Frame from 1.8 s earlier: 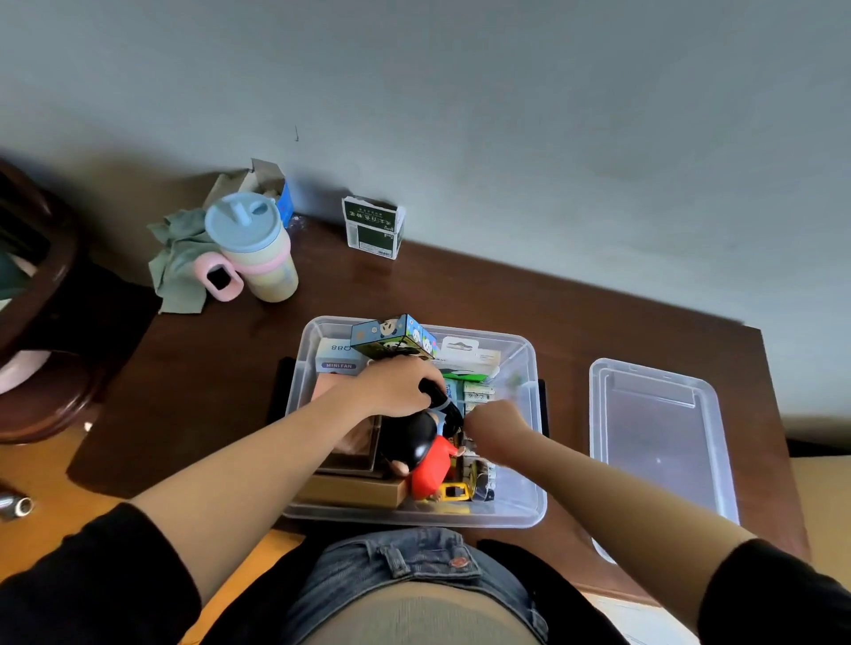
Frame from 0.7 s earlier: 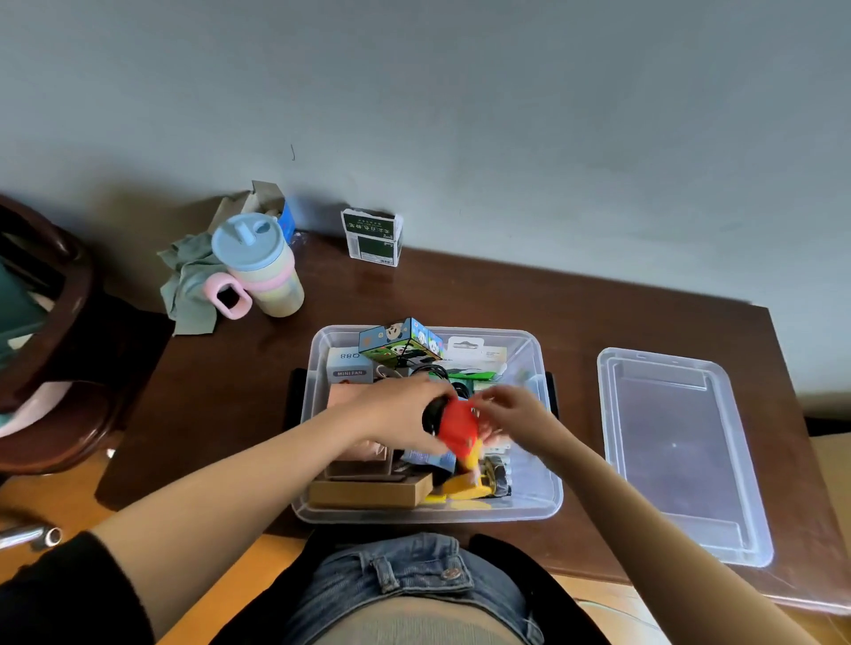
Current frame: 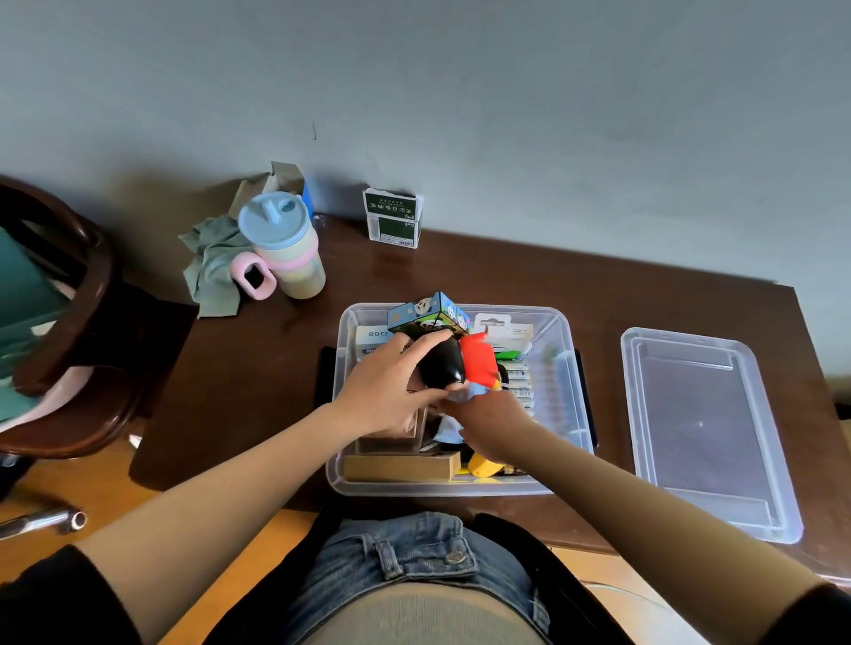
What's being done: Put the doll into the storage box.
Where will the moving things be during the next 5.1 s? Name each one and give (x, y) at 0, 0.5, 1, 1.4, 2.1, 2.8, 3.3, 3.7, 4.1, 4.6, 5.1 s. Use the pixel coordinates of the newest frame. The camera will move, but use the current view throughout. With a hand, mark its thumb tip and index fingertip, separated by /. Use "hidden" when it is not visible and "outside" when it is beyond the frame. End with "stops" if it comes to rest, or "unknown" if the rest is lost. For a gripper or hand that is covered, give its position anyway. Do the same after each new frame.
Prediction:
cartoon boy doll in red shirt: (459, 362) (466, 363) (466, 363) (466, 363) (482, 362) hidden hidden (464, 381) stops
blue tissue packet: (455, 419) (491, 391) (500, 412) (500, 412) (500, 412) (500, 412) (504, 427) (514, 452) hidden hidden hidden
pink and clear rose box: (395, 431) (396, 418) (391, 418) (389, 419) (406, 392) stops
left hand: (448, 387)/(445, 327) (419, 425)/(433, 378) (416, 418)/(436, 384) (417, 415)/(435, 384) (495, 381)/(510, 379) (510, 387)/(511, 370) (512, 430)/(494, 395) (498, 447)/(492, 431) (480, 442)/(484, 440) (482, 443)/(487, 450) (485, 449)/(490, 459)
right hand: (465, 414)/(427, 388) (474, 420)/(461, 415) (433, 424)/(425, 419) (441, 423)/(432, 420) (516, 409)/(524, 403) (554, 414)/(555, 409) (555, 415)/(557, 410) (563, 422)/(555, 406) (539, 407)/(527, 410) (524, 410)/(515, 411) (513, 413)/(512, 420)

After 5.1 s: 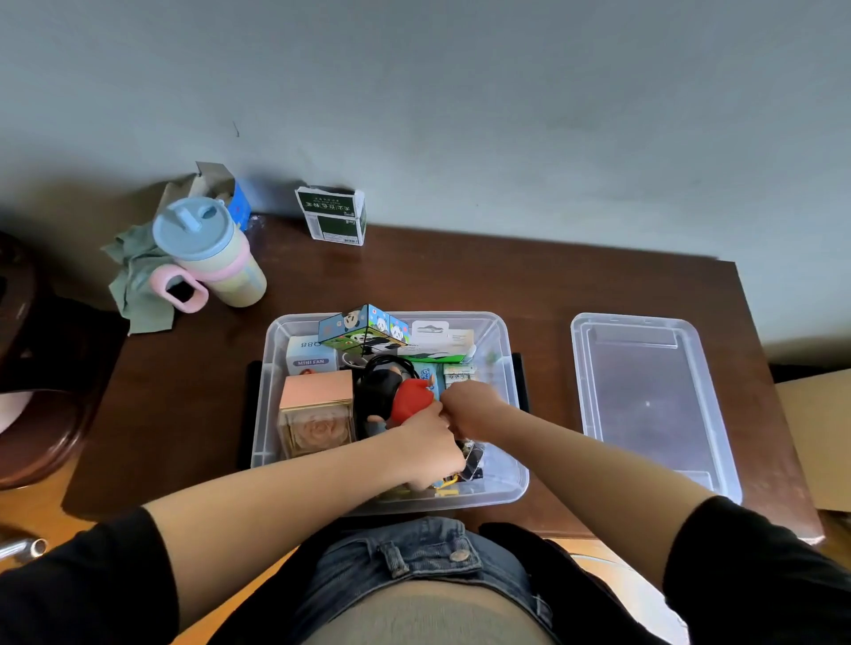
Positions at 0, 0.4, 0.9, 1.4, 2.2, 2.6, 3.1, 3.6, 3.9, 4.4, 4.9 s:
cartoon boy doll in red shirt: (396, 396) (396, 396) (396, 396) (396, 396) (410, 372) (416, 380) (444, 429) (462, 433) stops
colorful panda box: (363, 330) (363, 330) (363, 330) (363, 330) (367, 329) (372, 332) (354, 325) (327, 373) (362, 423) (383, 441) (388, 453)
light blue Q88 box: (310, 355) (310, 355) (310, 355) (310, 355) (310, 355) (310, 355) (310, 355) (310, 355) (310, 355) (310, 355) (337, 342)
bundled black cable with white tie: hidden hidden hidden (430, 456) (432, 436) (432, 436) hidden hidden hidden hidden hidden
left hand: (431, 451)/(438, 461) (420, 451)/(430, 455) (413, 454)/(424, 462) (416, 452)/(425, 446) (334, 359)/(343, 314) (359, 342)/(355, 312) (340, 327)/(338, 314) (322, 361)/(314, 344) (363, 416)/(359, 385) (363, 376)/(361, 377) (349, 338)/(318, 309)
right hand: (463, 410)/(462, 417) (483, 436)/(474, 439) (481, 443)/(478, 445) (487, 445)/(487, 445) (397, 409)/(426, 360) (428, 407)/(427, 362) (476, 437)/(477, 417) (463, 414)/(483, 397) (423, 399)/(399, 380) (410, 457)/(401, 417) (420, 406)/(412, 413)

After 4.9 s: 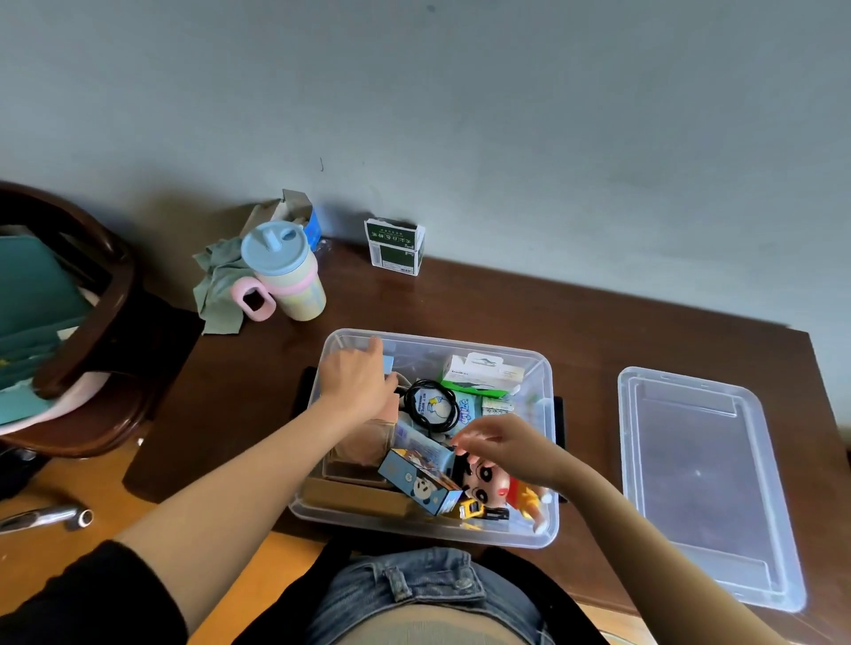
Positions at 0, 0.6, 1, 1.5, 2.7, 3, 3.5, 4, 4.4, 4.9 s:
light blue Q88 box: (384, 364) (421, 344) (489, 409) (494, 408) (500, 399) (494, 398) (495, 398) (490, 397) (489, 394) (476, 398)
coiled black cable: (431, 406) (431, 406) (431, 406) (450, 411) (449, 413) hidden hidden hidden hidden hidden
flat light blue wipes packet: (457, 408) (457, 408) (457, 408) (457, 408) (457, 408) (463, 415) (392, 388) (407, 357) (352, 370) (352, 370)
white adapter with cable: hidden hidden hidden hidden hidden hidden (443, 410) (443, 410) (453, 424) (436, 424)
left hand: (396, 363)/(370, 332) (434, 362)/(411, 307) (506, 449)/(505, 399) (448, 405)/(449, 400) (439, 433)/(450, 395) (441, 420)/(454, 390) (386, 406)/(397, 398) (387, 370)/(391, 357) (440, 418)/(448, 407) (440, 429)/(423, 416)
right hand: (458, 438)/(448, 444) (464, 346)/(449, 358) (482, 373)/(468, 394) (494, 408)/(509, 412) (496, 388)/(518, 408) (501, 387)/(515, 408) (516, 380)/(521, 406) (505, 381)/(516, 407) (507, 379)/(519, 402) (488, 381)/(500, 399)

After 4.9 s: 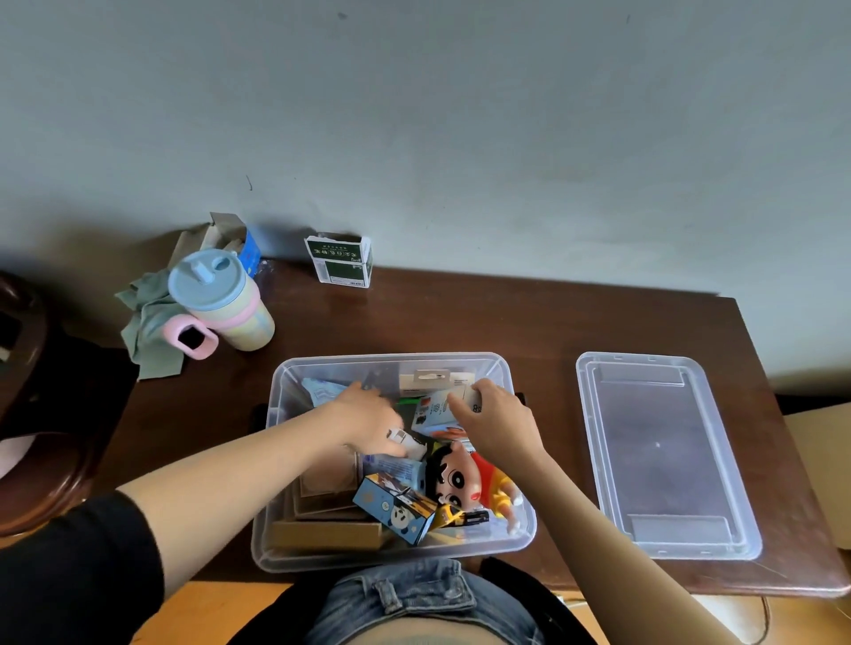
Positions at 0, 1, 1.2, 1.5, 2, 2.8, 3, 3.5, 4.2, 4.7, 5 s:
cartoon boy doll in red shirt: (469, 477) (469, 477) (469, 477) (469, 477) (469, 477) (406, 472) (389, 473) (339, 506) stops
colorful panda box: (395, 507) (395, 507) (395, 507) (395, 507) (395, 507) (373, 519) (372, 513) (311, 446) (301, 407) (318, 418) (325, 425)
light blue Q88 box: (443, 411) (412, 409) (414, 410) (413, 401) stops
yellow tape measure: (448, 516) (448, 516) (448, 516) (448, 516) (448, 516) (448, 516) (448, 516) (448, 516) (432, 513) (448, 507) (434, 421)
white adapter with cable: (406, 443) (387, 440) (387, 440) (387, 440) (387, 440) (387, 440) (387, 440) hidden hidden hidden hidden
left hand: (411, 446)/(392, 433) (412, 409)/(366, 426) (415, 400)/(377, 427) (416, 399)/(388, 431) (403, 401)/(382, 428) (365, 506)/(391, 482) (380, 502)/(388, 482) (318, 430)/(317, 405) (311, 399)/(310, 372) (329, 424)/(326, 394) (322, 434)/(340, 387)
right hand: (453, 391)/(466, 407) (443, 430)/(453, 414) (424, 450)/(431, 453) (425, 412)/(427, 416) (441, 431)/(440, 428) (424, 465)/(418, 413) (412, 461)/(411, 405) (393, 410)/(383, 405) (447, 513)/(445, 484) (448, 493)/(453, 475) (446, 401)/(452, 409)

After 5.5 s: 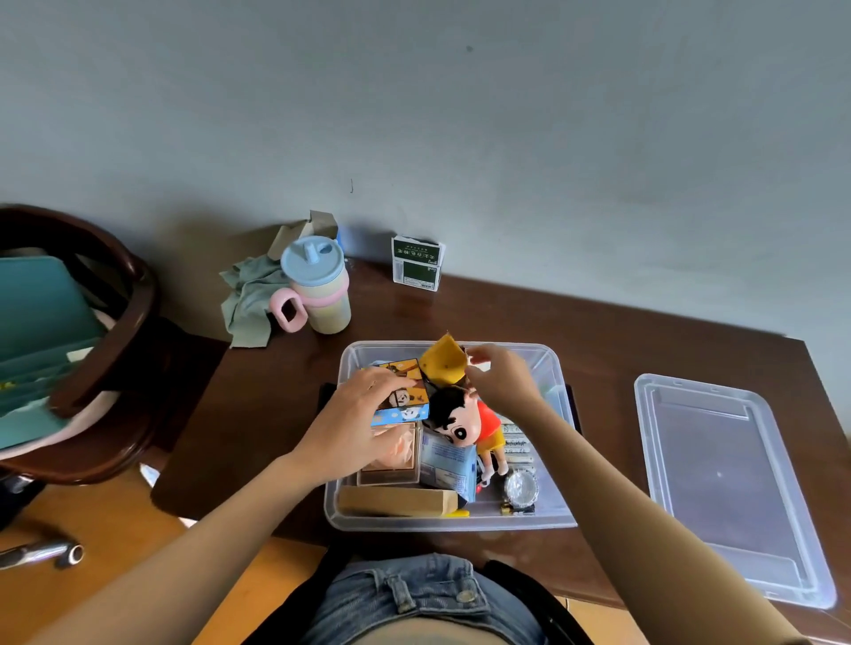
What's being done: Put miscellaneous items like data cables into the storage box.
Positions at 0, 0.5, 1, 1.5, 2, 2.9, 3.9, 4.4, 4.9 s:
wooden picture frame: (396, 501) (407, 502) (409, 492) (404, 448) (399, 430) (398, 421) (376, 385) (429, 407) (418, 408)
yellow tape measure: (444, 360) (444, 388) stops
yellow utility knife: (459, 513) (459, 513) (459, 513) (459, 513) (390, 503) (379, 504) (344, 504) (344, 504) (393, 505)
left hand: (402, 427)/(411, 382) (405, 516)/(418, 477) (409, 505)/(412, 497) (383, 450)/(389, 441) (382, 423)/(389, 407) (379, 411)/(384, 394) (356, 372)/(356, 350) (412, 396)/(415, 378) (401, 396)/(404, 377)
right hand: (469, 364)/(466, 351) (489, 462)/(489, 482) (518, 481)/(497, 491) (463, 504)/(471, 507) (432, 506)/(438, 512) (420, 515)/(411, 504) (409, 481)/(393, 484) (482, 490)/(510, 495) (438, 507)/(443, 508)

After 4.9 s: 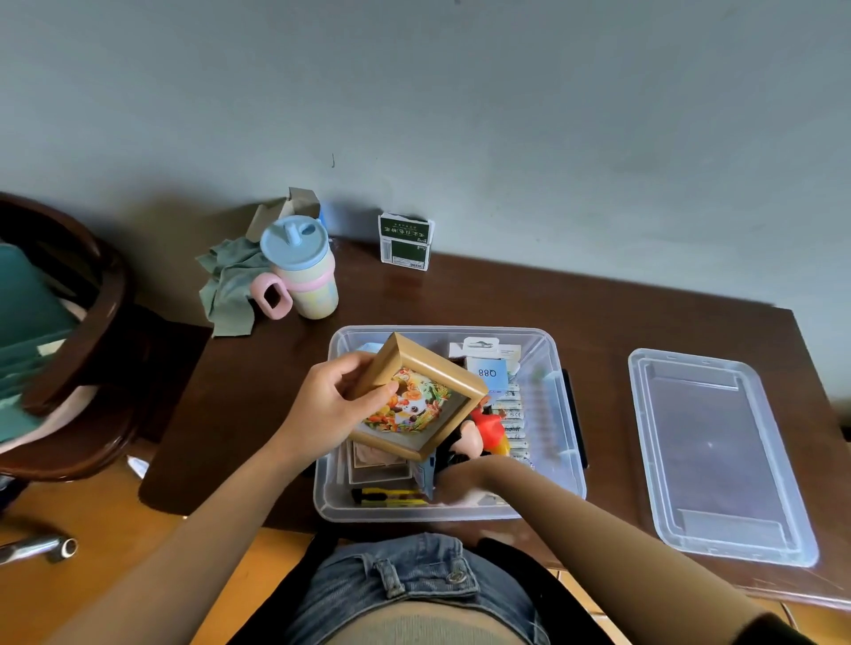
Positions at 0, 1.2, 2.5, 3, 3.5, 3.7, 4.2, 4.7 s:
cartoon boy doll in red shirt: (479, 434) (479, 434) (450, 374) (437, 394) (441, 422) stops
wooden picture frame: (415, 398) (393, 451) (446, 474) (447, 475) (426, 471) (418, 478) (419, 472) (410, 469)
yellow utility knife: (392, 496) (414, 360) (419, 356) stops
bundled black cable with white tie: (481, 457) (481, 457) (481, 457) (481, 457) (481, 457) (474, 464) (489, 404) (405, 365)
blue tissue packet: (424, 475) (424, 475) (428, 408) (367, 387) stops
left hand: (396, 386)/(399, 365) (388, 446)/(403, 417) (457, 485)/(469, 460) (454, 487)/(464, 468) (418, 482)/(438, 469) (406, 489)/(424, 470) (411, 482)/(427, 474) (391, 476)/(409, 466)
right hand: (437, 491)/(441, 492) (460, 353)/(466, 360) (431, 393)/(437, 344) (398, 377)/(423, 318) (495, 462)/(479, 437) (479, 468)/(458, 436) (470, 422)/(488, 409) (482, 433)/(483, 440)

